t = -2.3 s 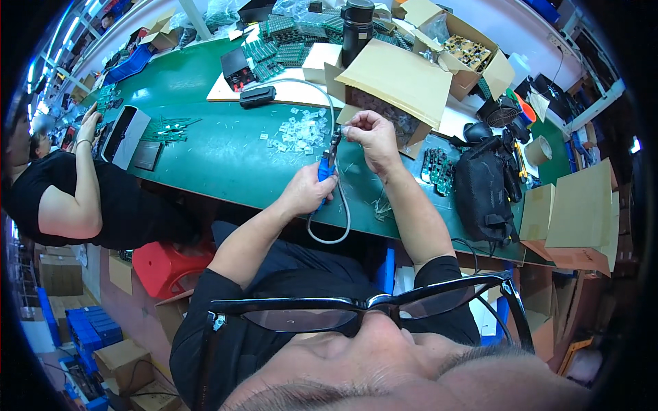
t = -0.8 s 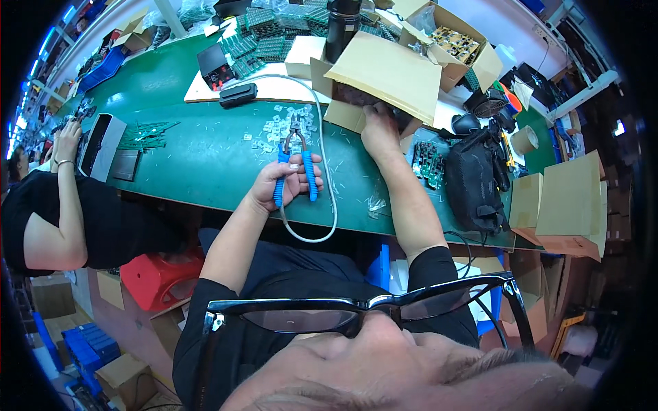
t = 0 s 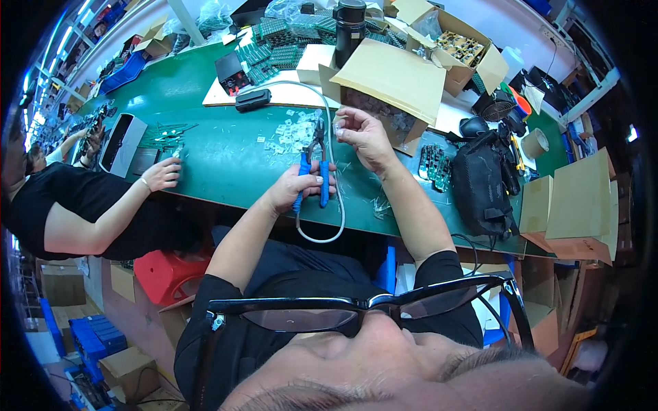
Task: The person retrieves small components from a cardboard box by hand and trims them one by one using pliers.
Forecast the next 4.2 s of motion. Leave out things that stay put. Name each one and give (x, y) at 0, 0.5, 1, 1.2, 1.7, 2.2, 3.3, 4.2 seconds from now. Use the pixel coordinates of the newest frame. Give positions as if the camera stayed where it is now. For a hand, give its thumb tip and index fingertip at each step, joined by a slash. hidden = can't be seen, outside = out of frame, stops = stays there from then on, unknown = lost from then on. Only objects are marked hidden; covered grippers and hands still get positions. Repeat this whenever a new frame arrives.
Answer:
blue-handled pliers with grey cord: (316, 161) (319, 160) (317, 161) (316, 160) (316, 162) (313, 165) (319, 167) (303, 159)
left hand: (320, 180)/(332, 168) (324, 184)/(329, 169) (323, 185)/(324, 171) (322, 185)/(323, 171) (320, 185)/(316, 175) (319, 185)/(317, 182) (324, 184)/(318, 187) (299, 169)/(324, 165)
right hand: (338, 132)/(337, 115) (340, 128)/(341, 121) (338, 129)/(339, 126) (338, 128)/(338, 125) (339, 130)/(339, 126) (335, 134)/(336, 132) (339, 137)/(340, 133) (373, 124)/(372, 113)

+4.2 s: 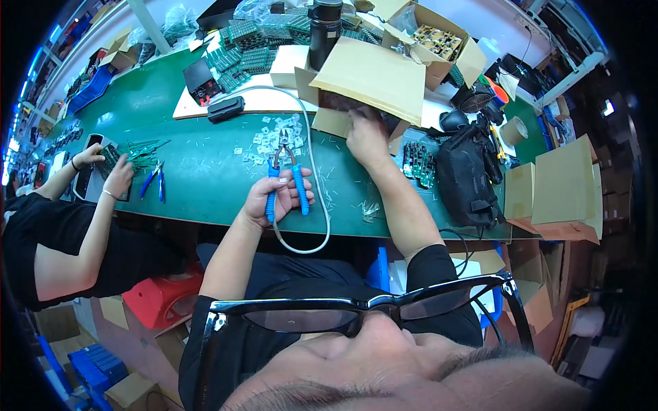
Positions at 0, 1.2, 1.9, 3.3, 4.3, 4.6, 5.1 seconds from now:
blue-handled pliers with grey cord: (285, 167) (299, 170) (298, 174) (302, 167) (297, 172) (282, 170) (283, 166)
left hand: (282, 179)/(307, 172) (308, 195)/(311, 183) (307, 192)/(302, 189) (309, 191)/(310, 180) (305, 189)/(301, 186) (281, 180)/(303, 174) (279, 180)/(305, 173)
right hand: (353, 124)/(351, 113) (317, 140)/(320, 126) (316, 144)/(318, 129) (325, 133)/(325, 116) (319, 139)/(320, 120) (317, 140)/(318, 126) (350, 123)/(349, 108)

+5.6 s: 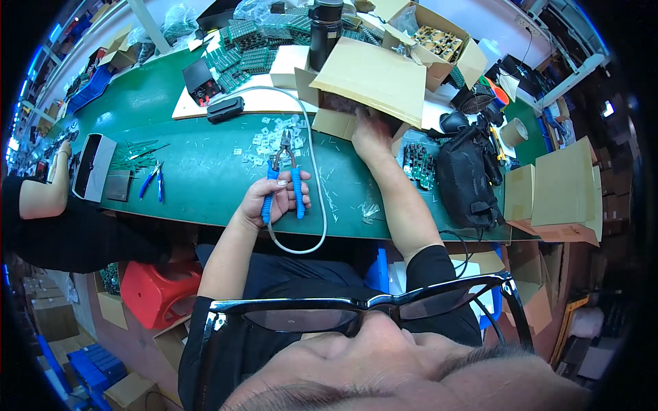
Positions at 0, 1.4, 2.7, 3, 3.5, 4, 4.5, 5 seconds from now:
left hand: (281, 182)/(307, 176) (308, 195)/(306, 185) (308, 190)/(306, 186) (274, 177)/(298, 169) (278, 179)/(302, 170) (279, 179)/(302, 171) (303, 192)/(306, 176) (304, 195)/(302, 183)
right hand: (363, 126)/(361, 104) (316, 137)/(315, 132) (318, 139)/(316, 135) (317, 140)/(316, 135) (362, 130)/(358, 115) (361, 125)/(358, 113) (326, 131)/(324, 125) (317, 136)/(315, 132)

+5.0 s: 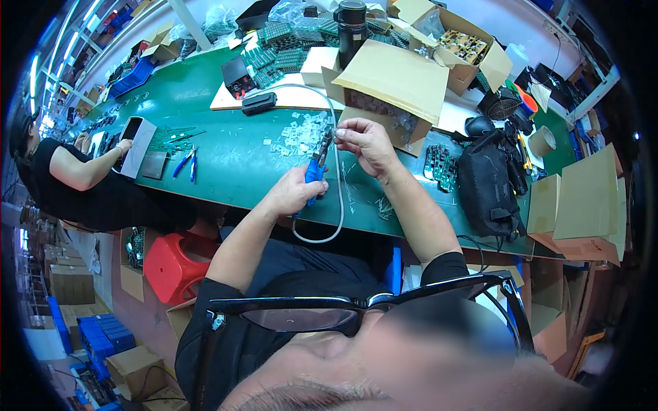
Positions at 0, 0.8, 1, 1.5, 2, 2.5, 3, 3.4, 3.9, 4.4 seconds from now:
left hand: (323, 186)/(325, 176) (322, 186)/(321, 177) (324, 186)/(318, 180) (320, 192)/(318, 184) (318, 191)/(315, 183) (318, 187)/(310, 184) (321, 189)/(324, 184) (320, 191)/(320, 184) (317, 190)/(311, 184) (318, 184)/(323, 173)

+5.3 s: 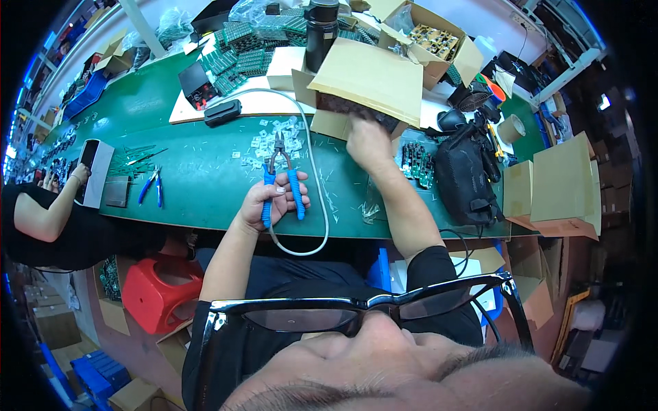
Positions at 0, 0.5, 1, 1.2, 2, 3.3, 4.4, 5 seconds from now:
blue-handled pliers with grey cord: (281, 170) (281, 172) (278, 172) (278, 173) (299, 178) (278, 172) (291, 173) (289, 176)
small clear plastic component: hidden hidden (339, 116) (328, 120) (315, 135) (319, 129) (311, 138) (309, 141)
left hand: (279, 190)/(303, 175) (281, 187)/(304, 176) (276, 188)/(301, 175) (279, 189)/(301, 175) (308, 205)/(311, 184) (274, 189)/(301, 175) (298, 201)/(300, 182) (297, 199)/(292, 188)
right hand: (352, 133)/(349, 119) (359, 131)/(355, 122) (341, 121)/(337, 112) (330, 121)/(325, 117) (324, 134)/(317, 127) (320, 128)/(318, 123) (317, 138)/(314, 132) (313, 140)/(312, 137)

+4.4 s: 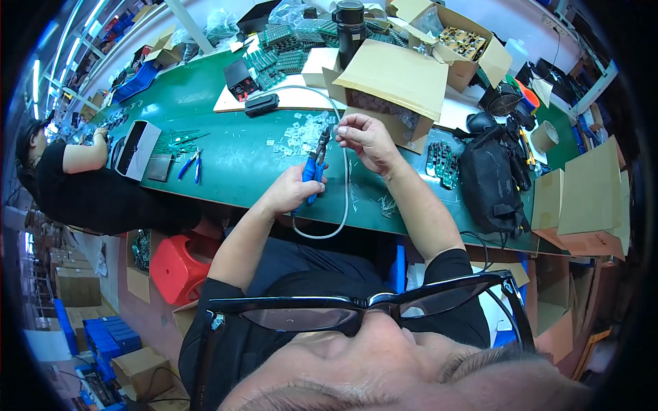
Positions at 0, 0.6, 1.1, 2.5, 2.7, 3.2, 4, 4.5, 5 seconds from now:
blue-handled pliers with grey cord: (317, 161) (315, 164) (312, 163) (305, 159) (305, 158) (303, 158) (317, 164) (323, 166) (324, 165)
left hand: (321, 187)/(325, 172) (320, 185)/(318, 176) (320, 180)/(323, 175) (302, 174)/(326, 164) (302, 174)/(326, 163) (300, 171)/(325, 161) (322, 185)/(332, 170) (328, 190)/(336, 174) (331, 186)/(334, 176)
right hand: (341, 129)/(339, 124) (338, 132)/(338, 129) (339, 132)/(339, 129) (382, 127)/(377, 115) (385, 122)/(379, 111) (379, 115)/(382, 112) (343, 127)/(340, 122) (341, 127)/(339, 125) (339, 128)/(339, 128)

